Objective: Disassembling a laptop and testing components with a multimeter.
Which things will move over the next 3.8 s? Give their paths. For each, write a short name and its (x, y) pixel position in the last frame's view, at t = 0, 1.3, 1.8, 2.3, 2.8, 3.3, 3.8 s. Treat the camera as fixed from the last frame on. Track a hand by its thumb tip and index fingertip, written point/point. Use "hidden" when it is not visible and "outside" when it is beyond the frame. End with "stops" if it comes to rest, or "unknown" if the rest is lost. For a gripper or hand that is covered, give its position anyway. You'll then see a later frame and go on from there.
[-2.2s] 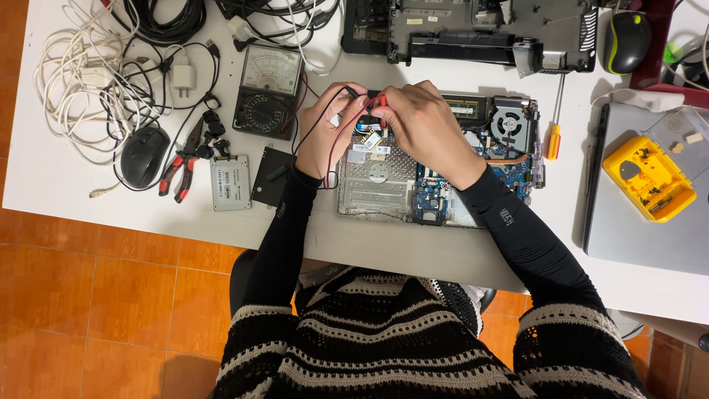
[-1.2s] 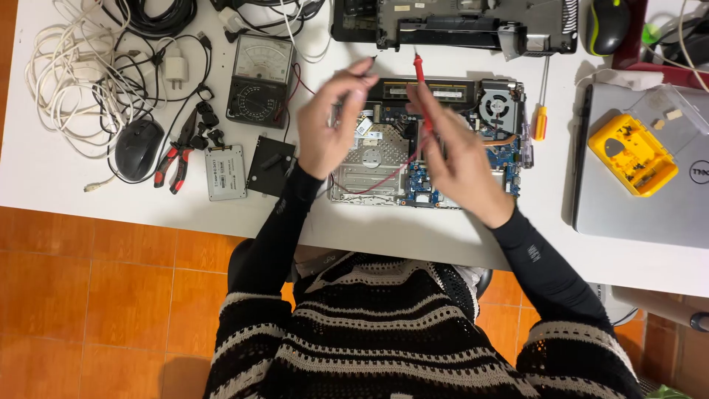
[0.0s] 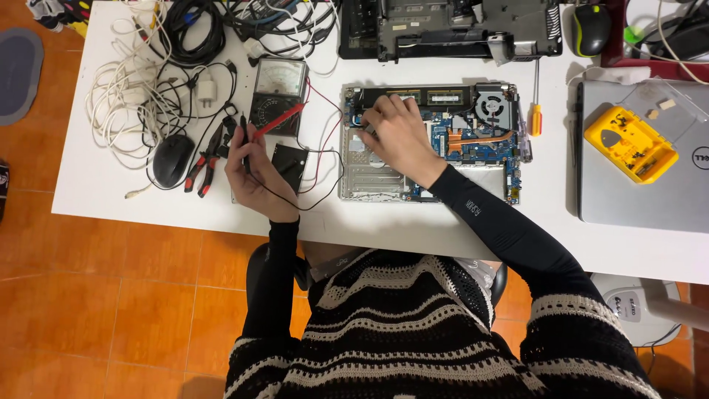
red multimeter probe: (278, 120) (281, 84) (284, 91) stops
black multimeter probe: (244, 135) (237, 104) (250, 107) stops
small wireless card with antenna wire: (374, 125) (374, 125) (374, 125) (405, 84) (401, 87) (398, 90) (395, 92)
left hand: (255, 149)/(249, 143) (254, 93)/(244, 69) (357, 110)/(356, 90) (387, 100)/(379, 98) (384, 77)/(388, 75) (390, 99)/(403, 86) (400, 96)/(403, 85)
right hand: (362, 134)/(368, 123) (420, 91)/(421, 84) (506, 101)/(508, 105) (536, 113)/(535, 115) (518, 122)/(520, 125) (538, 130)/(542, 126) (544, 126)/(546, 125)

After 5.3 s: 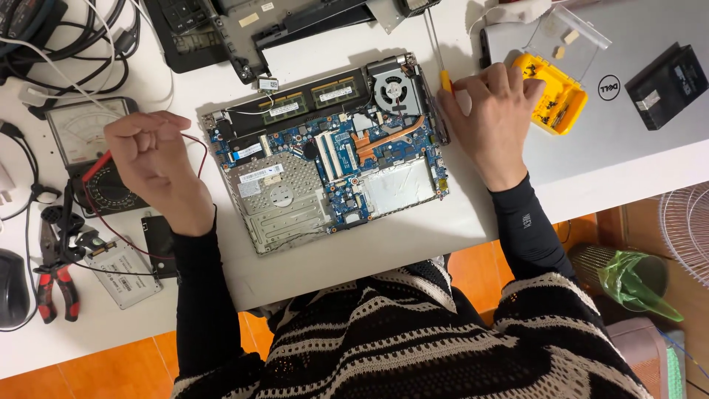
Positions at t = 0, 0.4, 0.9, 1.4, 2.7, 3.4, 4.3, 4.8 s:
yellow and red screwdriver: (446, 83) (478, 74) (543, 82) (531, 89) (571, 82) (565, 86) (532, 99) (525, 101)
left hand: (167, 125)/(161, 132) (158, 126)/(156, 132) (160, 127)/(159, 131) (164, 126)/(158, 130) (161, 127)/(159, 121) (170, 140)/(215, 154) (340, 223)/(302, 125) (346, 213)/(304, 125)
right hand: (447, 94)/(462, 94) (479, 72)/(493, 74) (564, 76)/(567, 60) (571, 89)/(556, 72) (583, 91)/(588, 70) (589, 102)/(567, 81) (568, 94)/(574, 72) (557, 90)/(574, 71)

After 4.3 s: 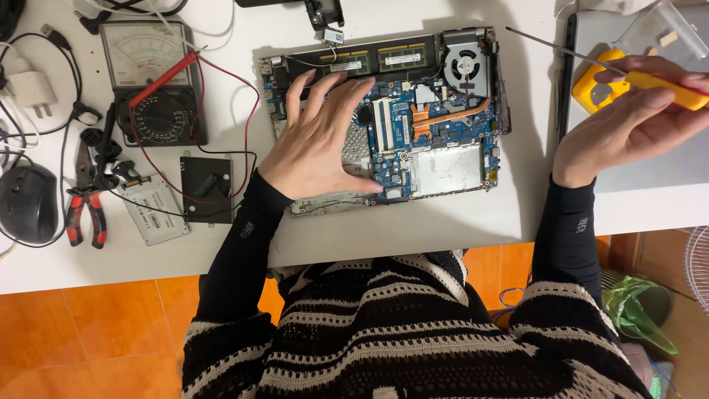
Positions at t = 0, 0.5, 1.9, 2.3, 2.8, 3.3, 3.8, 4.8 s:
yellow and red screwdriver: (665, 90) (660, 87) (661, 84) (661, 81) (659, 84) (637, 58) (637, 60) (637, 68)
left hand: (378, 195)/(365, 81) (387, 185)/(367, 81) (395, 205)/(397, 104) (398, 205)/(396, 107) (380, 177)/(324, 60) (330, 110)/(317, 75) (333, 105)/(321, 86) (350, 111)/(337, 82)
right hand: (667, 99)/(680, 76) (658, 92)/(681, 75) (652, 87)/(673, 75) (650, 87)/(675, 72) (652, 87)/(671, 71) (636, 62)/(652, 48) (636, 63)/(647, 55) (632, 67)/(649, 57)

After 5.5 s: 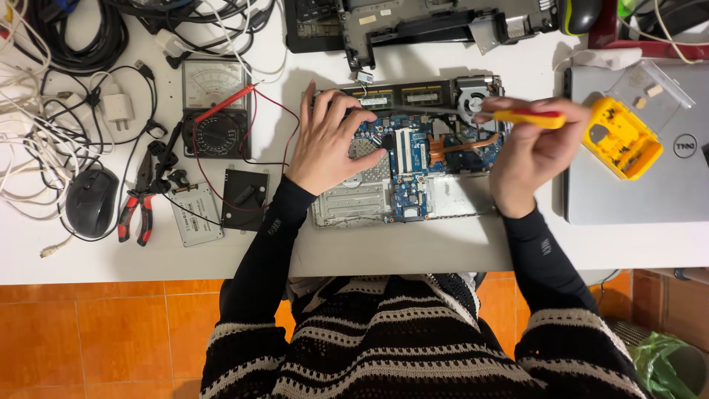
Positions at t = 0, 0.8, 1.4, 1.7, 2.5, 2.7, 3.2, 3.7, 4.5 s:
yellow and red screwdriver: (527, 116) (491, 142) (432, 99) (422, 86) hidden hidden hidden (413, 100) (413, 113)
left hand: (381, 153)/(368, 121) (383, 155)/(368, 123) (378, 151)/(366, 121) (388, 154)/(379, 122) (372, 156)/(361, 121) (378, 156)/(370, 95) (370, 155)/(358, 116) (365, 143)/(364, 115) (370, 142)/(367, 116)
right hand: (537, 126)/(548, 108) (487, 149)/(499, 135) (425, 104)/(441, 71) (401, 98)/(405, 75) (393, 109)/(357, 86) (385, 124)/(375, 86) (399, 121)/(381, 98) (393, 116)/(390, 87) (394, 97)/(386, 56)

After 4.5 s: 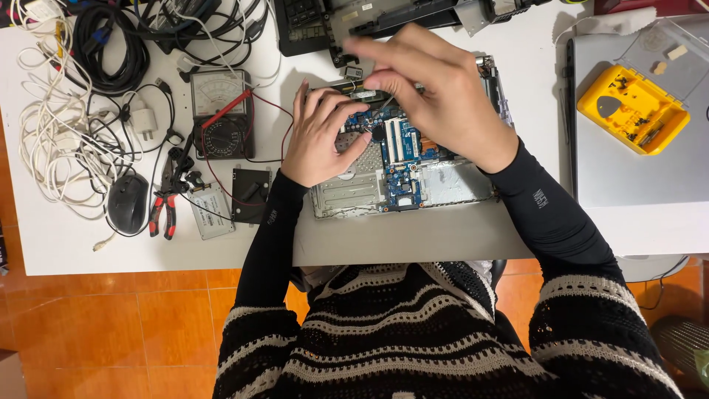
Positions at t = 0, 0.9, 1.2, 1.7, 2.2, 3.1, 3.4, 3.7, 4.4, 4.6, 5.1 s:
yellow and red screwdriver: (388, 98) (385, 71) (379, 97) (364, 99) (364, 86) (359, 74) (365, 71) (403, 60) outside outside outside
left hand: (369, 135)/(363, 110) (326, 132)/(315, 79) (319, 127)/(308, 78) (319, 126)/(303, 85) (315, 116)/(300, 81) (352, 134)/(353, 116) (356, 134)/(351, 121) (352, 128)/(349, 119) (567, 101)/(571, 91) (611, 96)/(613, 89) (613, 92)/(618, 92)
right hand: (369, 85)/(354, 48) (376, 90)/(365, 54) (376, 101)/(368, 73) (359, 123)/(343, 87) (364, 101)/(348, 78) (358, 83)/(345, 53) (362, 83)/(353, 48) (398, 76)/(399, 35) outside outside outside

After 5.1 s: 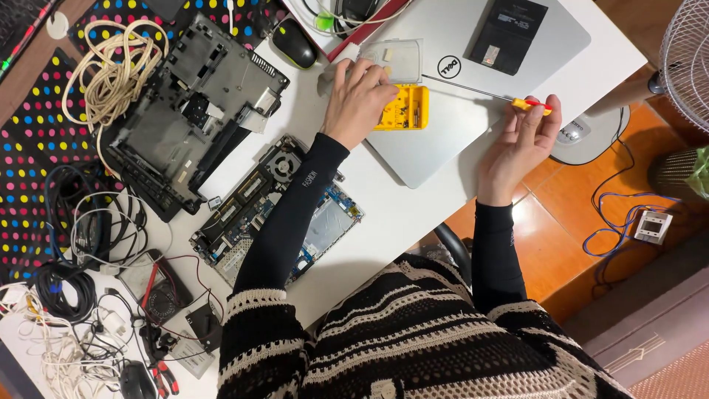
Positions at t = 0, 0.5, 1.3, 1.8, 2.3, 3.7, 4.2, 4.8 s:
yellow and red screwdriver: (531, 105) (534, 113) (496, 119) (497, 117) (498, 116) (512, 120) (545, 127) (388, 187)
left hand: (389, 97)/(392, 94) (308, 153)/(307, 137) (238, 271)/(236, 262) (318, 204)/(314, 189) (398, 108)/(395, 99) (399, 107)/(392, 104) (357, 109)/(348, 106) (164, 264)/(168, 255)
right hand: (540, 112)/(551, 95) (545, 118)/(551, 107) (501, 116)/(511, 113) (498, 114)/(511, 111) (502, 114)/(513, 110) (517, 119)/(529, 113) (555, 130)/(565, 123) (385, 188)/(399, 188)

